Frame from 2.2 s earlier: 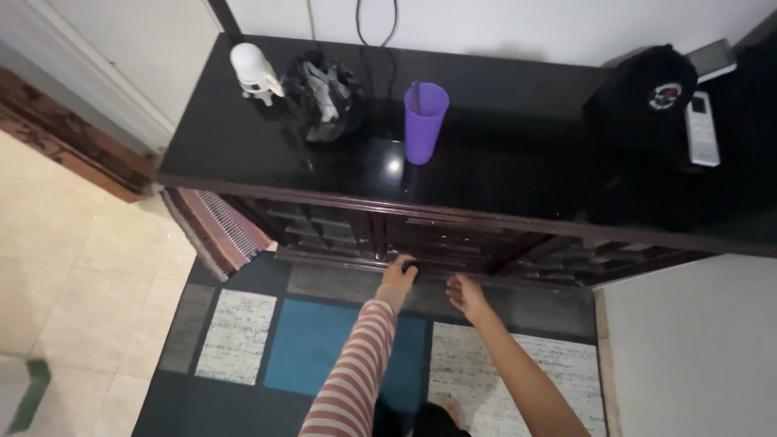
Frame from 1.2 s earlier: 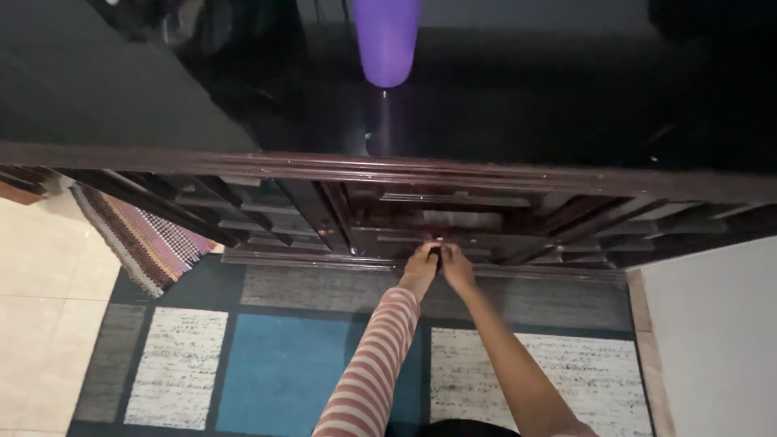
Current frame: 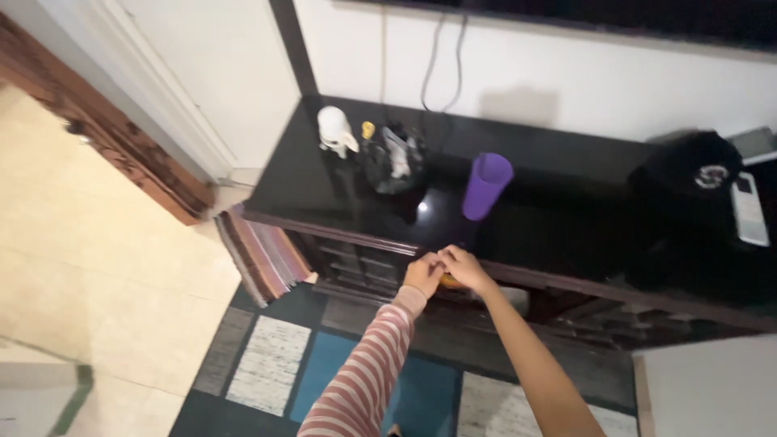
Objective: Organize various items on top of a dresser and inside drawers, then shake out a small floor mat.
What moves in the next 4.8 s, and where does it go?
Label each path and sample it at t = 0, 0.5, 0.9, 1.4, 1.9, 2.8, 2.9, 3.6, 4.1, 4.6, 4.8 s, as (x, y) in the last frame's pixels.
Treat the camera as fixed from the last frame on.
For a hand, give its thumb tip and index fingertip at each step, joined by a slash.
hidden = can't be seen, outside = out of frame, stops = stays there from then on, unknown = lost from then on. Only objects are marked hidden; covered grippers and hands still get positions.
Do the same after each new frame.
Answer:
white sippy cup with handles: (336, 131) (336, 131) (336, 131) (333, 115) (387, 92) (488, 99) (513, 112) (609, 307) (597, 327) (572, 327) (562, 327)
dark wooden drawer: (467, 301) (467, 301) (467, 301) (467, 301) (467, 301) (467, 301) (467, 301) (467, 301) (537, 313) (528, 315) (528, 323)
left hand: (443, 264)/(444, 258) (334, 195)/(332, 191) (321, 155)/(315, 150) (333, 137)/(329, 134) (382, 145)/(381, 126) (449, 117)/(456, 100) (467, 127)/(474, 110) (551, 295)/(550, 286) (547, 325)/(541, 317) (525, 329)/(523, 323) (523, 336)/(520, 333)
right hand: (440, 252)/(440, 254) (339, 180)/(345, 175) (320, 134)/(334, 117) (320, 123)/(342, 93) (377, 89)/(406, 78) (471, 93)/(515, 82) (496, 105)/(543, 93) (602, 291)/(639, 294) (622, 319)/(614, 314) (590, 315)/(586, 317) (580, 317)/(578, 321)

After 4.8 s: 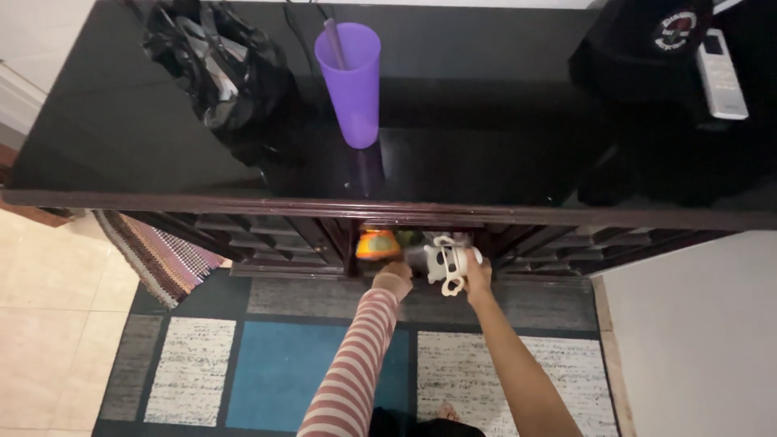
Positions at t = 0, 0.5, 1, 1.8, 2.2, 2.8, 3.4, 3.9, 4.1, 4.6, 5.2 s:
white sippy cup with handles: (450, 262) (442, 280) (432, 286) hidden hidden hidden hidden hidden hidden hidden hidden
purple plastic tumbler: (352, 85) (352, 85) (352, 85) (352, 85) (352, 85) (352, 85) (326, 102) (236, 84) (127, 108) (41, 92) (251, 17)
black plastic bag: (218, 67) (218, 67) (218, 67) (218, 67) (218, 67) (218, 67) (218, 67) (218, 67) (218, 67) (233, 78) (431, 44)
dark wooden drawer: (415, 265) (399, 286) (389, 291) (392, 276) (397, 268) (397, 268) (397, 268) (397, 268) (397, 268) (397, 268) hidden
left hand: (408, 280)/(407, 277) (412, 272)/(406, 267) (343, 296)/(364, 292) (334, 241)/(361, 241) (341, 260)/(344, 269) (316, 187)/(310, 180) (360, 126)/(298, 78) (280, 89)/(222, 64) (184, 107)/(120, 95) (118, 98)/(53, 84) (317, 53)/(268, 17)
right hand: (466, 248)/(469, 252) (448, 270)/(463, 262) (451, 293)/(430, 288) (460, 255)/(437, 254) (389, 261)/(384, 266) (372, 165)/(377, 167) (402, 93)/(401, 102) (315, 51)/(315, 62) (207, 61)/(248, 36) (208, 43)/outside outside

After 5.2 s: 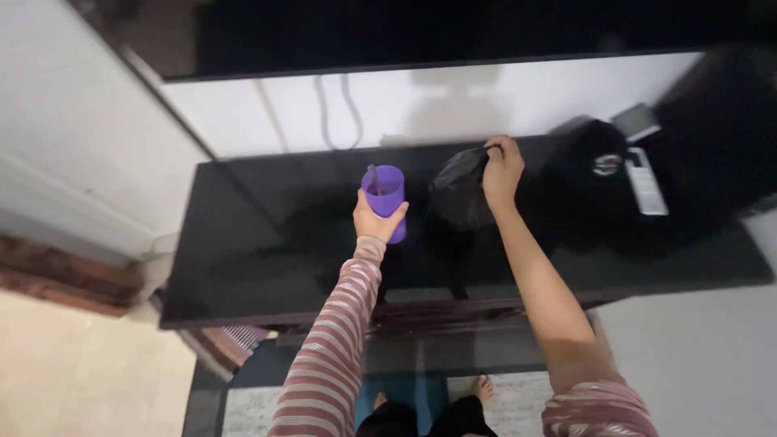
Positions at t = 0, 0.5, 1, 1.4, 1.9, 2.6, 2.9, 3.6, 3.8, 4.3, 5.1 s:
purple plastic tumbler: (385, 200) (609, 227) (762, 253) outside (646, 144) stops
black plastic bag: (463, 188) (670, 257) outside outside outside (558, 155) stops
left hand: (405, 203)/(374, 186) (568, 234)/(539, 197) (669, 263)/(652, 215) (685, 266)/(676, 217) (640, 234)/(627, 202) (472, 252)/(461, 227) (394, 239)/(370, 224) (400, 227)/(378, 210) (435, 240)/(420, 217) (393, 205)/(370, 194) (323, 196)/(332, 198)
right hand: (494, 149)/(490, 145) (718, 204)/(703, 202) outside outside outside/(775, 255) (556, 178)/(566, 164) (498, 192)/(506, 183) (413, 234)/(410, 234) (446, 210)/(447, 207) (389, 256)/(388, 246) (404, 288)/(403, 295)

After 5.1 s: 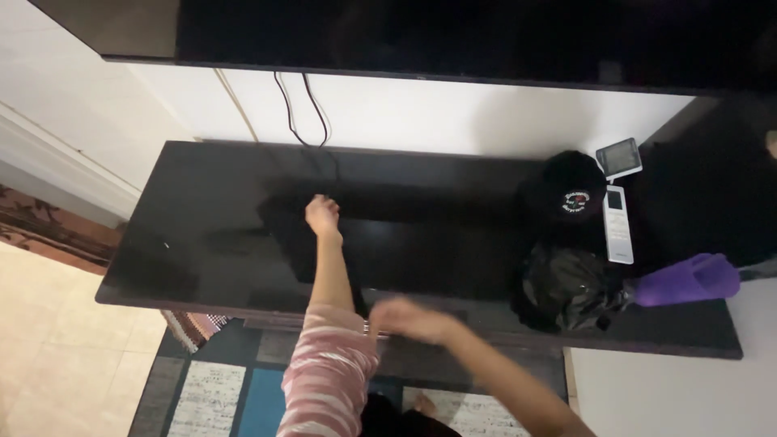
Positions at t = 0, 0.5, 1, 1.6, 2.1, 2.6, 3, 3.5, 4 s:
left hand: (316, 188)/(327, 192) (360, 238)/(347, 212) (323, 214)/(310, 198) (322, 234)/(303, 208) (246, 215)/(228, 200) (170, 196)/(164, 186) (117, 202)/(115, 194) (116, 179)/(115, 192) (112, 197)/(115, 204)
right hand: (376, 328)/(374, 333) (483, 227)/(509, 212) (332, 227)/(332, 228) (490, 199)/(522, 194) (303, 176)/(310, 157) (280, 149)/(311, 131) (139, 166)/(136, 161) (274, 139)/(285, 139) (174, 179)/(190, 161)

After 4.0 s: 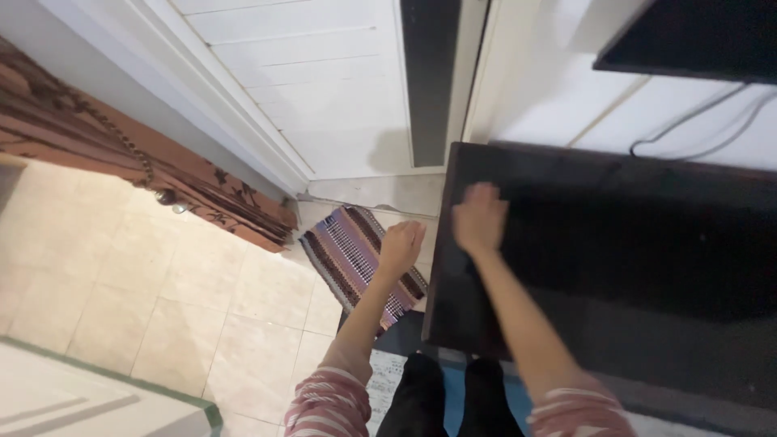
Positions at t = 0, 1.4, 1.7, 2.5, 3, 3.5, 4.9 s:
left hand: (424, 227)/(419, 233) (406, 249)/(403, 250) (410, 253)/(407, 254) (400, 254)/(398, 253) (425, 251)/(425, 249) (529, 295)/(529, 287) (627, 279)/(628, 273)
right hand: (458, 208)/(475, 190) (489, 249)/(491, 245) (570, 287)/(607, 283) (496, 276)/(520, 265) (413, 292)/(415, 285) (690, 322)/(724, 320) outside

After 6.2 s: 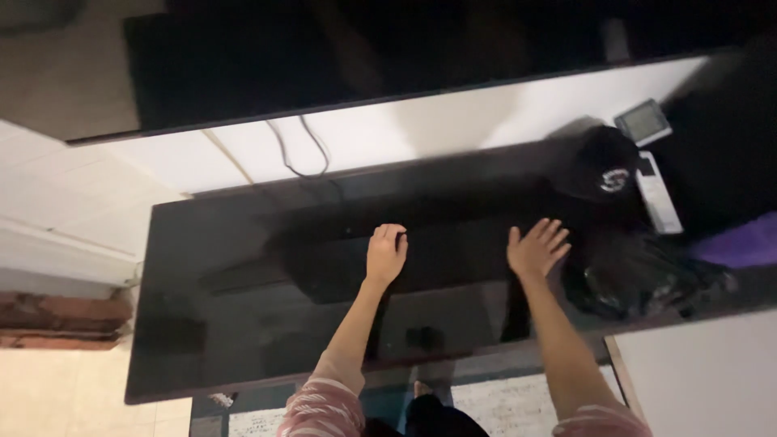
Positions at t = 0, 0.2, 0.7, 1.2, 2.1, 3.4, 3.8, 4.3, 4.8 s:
left hand: (404, 234)/(402, 228) (403, 235)/(402, 228) (377, 242)/(375, 235) (314, 240)/(311, 234) (414, 280)/(407, 254) (171, 344)/(139, 333) (118, 348)/(87, 338) (129, 307)/(111, 290) (121, 276)/(109, 262)
right hand: (516, 226)/(550, 216) (436, 230)/(442, 212) (494, 195)/(525, 181) (357, 205)/(370, 191) (423, 194)/(426, 193) (328, 246)/(347, 226) (162, 312)/(166, 290) (270, 228)/(291, 212) (155, 283)/(159, 280)

